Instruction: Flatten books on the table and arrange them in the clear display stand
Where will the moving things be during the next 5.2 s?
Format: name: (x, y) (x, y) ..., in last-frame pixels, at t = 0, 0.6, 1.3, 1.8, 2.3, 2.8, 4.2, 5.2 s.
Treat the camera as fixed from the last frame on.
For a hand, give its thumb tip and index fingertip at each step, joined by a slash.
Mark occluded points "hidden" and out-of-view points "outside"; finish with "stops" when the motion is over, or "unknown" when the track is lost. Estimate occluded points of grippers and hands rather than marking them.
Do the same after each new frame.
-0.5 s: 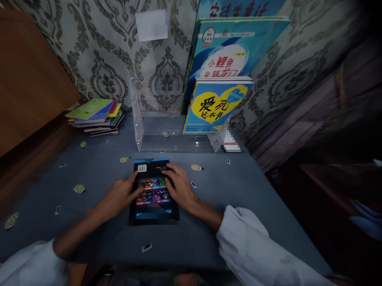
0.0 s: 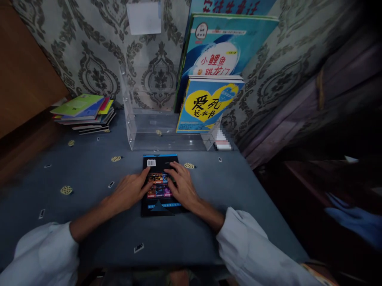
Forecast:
blue Earth book with black back cover: (161, 184) (181, 185) (189, 184) (188, 185) (187, 186) (189, 186) (185, 181) (188, 179)
left hand: (151, 181)/(150, 168) (171, 182)/(169, 169) (168, 168)/(171, 161) (168, 169)/(171, 162) (166, 171)/(173, 162) (170, 178)/(177, 173) (188, 168)/(191, 161) (206, 213)/(218, 208)
right hand: (169, 178)/(163, 170) (188, 179)/(182, 171) (174, 171)/(168, 159) (192, 167)/(188, 156) (196, 166)/(191, 157) (198, 168)/(193, 156) (202, 159)/(192, 154) (200, 161)/(192, 156)

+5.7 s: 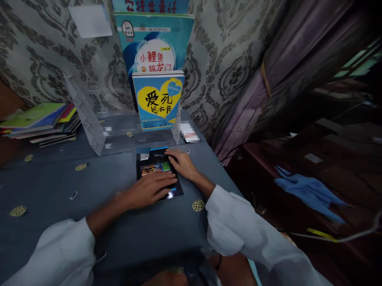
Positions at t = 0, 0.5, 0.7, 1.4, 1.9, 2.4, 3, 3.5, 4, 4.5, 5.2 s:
left hand: (167, 188)/(175, 181) (134, 159)/(141, 155) (132, 160)/(141, 156) (133, 161)/(141, 156) (133, 162)/(142, 156) (133, 161)/(142, 156) (129, 187)/(143, 178) (153, 216)/(169, 207) (182, 214)/(184, 207) (180, 215)/(188, 204) (164, 189)/(171, 178)
right hand: (169, 157)/(161, 154) (150, 171)/(145, 166) (141, 194)/(134, 183) (161, 169)/(155, 160) (169, 163)/(163, 155) (180, 193)/(171, 182) (185, 203)/(173, 191) (186, 201)/(174, 191) (183, 199)/(172, 189) (163, 163)/(157, 157) (164, 164)/(160, 155)

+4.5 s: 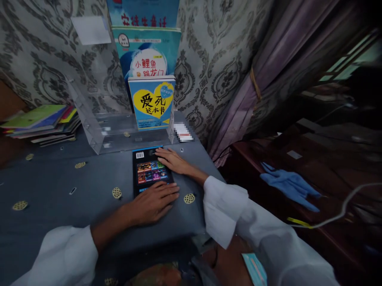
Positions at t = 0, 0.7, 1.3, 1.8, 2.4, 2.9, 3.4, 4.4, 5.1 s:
blue Earth book with black back cover: (152, 171) (151, 172) (153, 174) (150, 176) (153, 166) (156, 177) stops
left hand: (172, 206)/(181, 197) (158, 183)/(165, 174) (138, 159)/(137, 151) (137, 157)/(137, 151) (136, 186)/(149, 175) (132, 198)/(156, 188) (133, 197)/(157, 189) (137, 182)/(142, 165) (164, 173)/(168, 162)
right hand: (158, 160)/(153, 155) (159, 161)/(156, 153) (162, 162)/(158, 157) (161, 161)/(161, 152) (172, 166)/(163, 162) (152, 171)/(141, 168) (154, 162)/(150, 153) (165, 161)/(158, 155) (169, 152)/(162, 147)

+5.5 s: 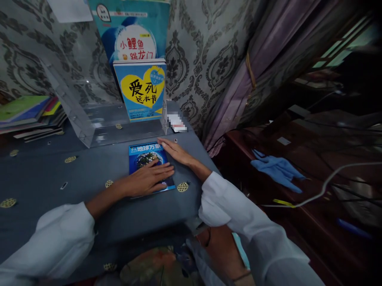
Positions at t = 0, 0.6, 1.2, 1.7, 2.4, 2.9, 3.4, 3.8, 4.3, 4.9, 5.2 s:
blue Earth book with black back cover: (150, 167) (149, 167) (148, 165) (147, 168) (147, 167) (144, 149) (140, 162) (142, 167) (145, 165) (149, 99) (149, 107)
left hand: (167, 187)/(176, 174) (166, 201)/(177, 190) (160, 195)/(176, 191) (152, 175)/(153, 161) (135, 143)/(140, 148) (116, 128)/(134, 129) (129, 165)/(126, 150) (122, 177)/(123, 165) unknown
right hand: (161, 143)/(155, 139) (142, 168)/(135, 162) (143, 152)/(143, 142) (152, 170)/(152, 155) (151, 172)/(154, 152) (161, 141)/(159, 131) (158, 169)/(158, 149) (166, 172)/(158, 161) (165, 172)/(160, 165) (165, 109)/(164, 104) (164, 114)/(163, 112)

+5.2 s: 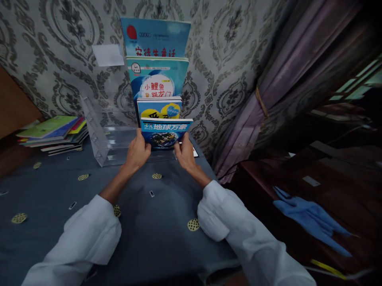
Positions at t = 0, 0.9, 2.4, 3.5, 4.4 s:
blue Earth book with black back cover: (164, 134) (163, 141) stops
left hand: (147, 144)/(146, 131) (148, 141)/(141, 127) (149, 142)/(136, 128) (149, 142)/(138, 128) (61, 144)/(58, 137)
right hand: (177, 142)/(176, 139) (179, 133)/(175, 130) (181, 131)/(177, 136) (182, 132)/(183, 141) (155, 172)/(160, 182)

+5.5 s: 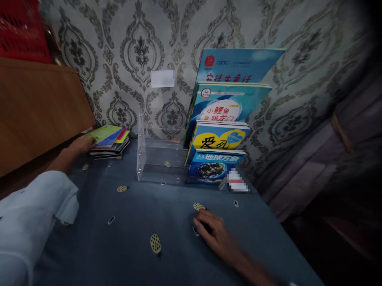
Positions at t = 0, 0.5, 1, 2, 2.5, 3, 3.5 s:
thin lime green booklet: (103, 133) (100, 136) (96, 139) (99, 169) (100, 183) (100, 186) (105, 211)

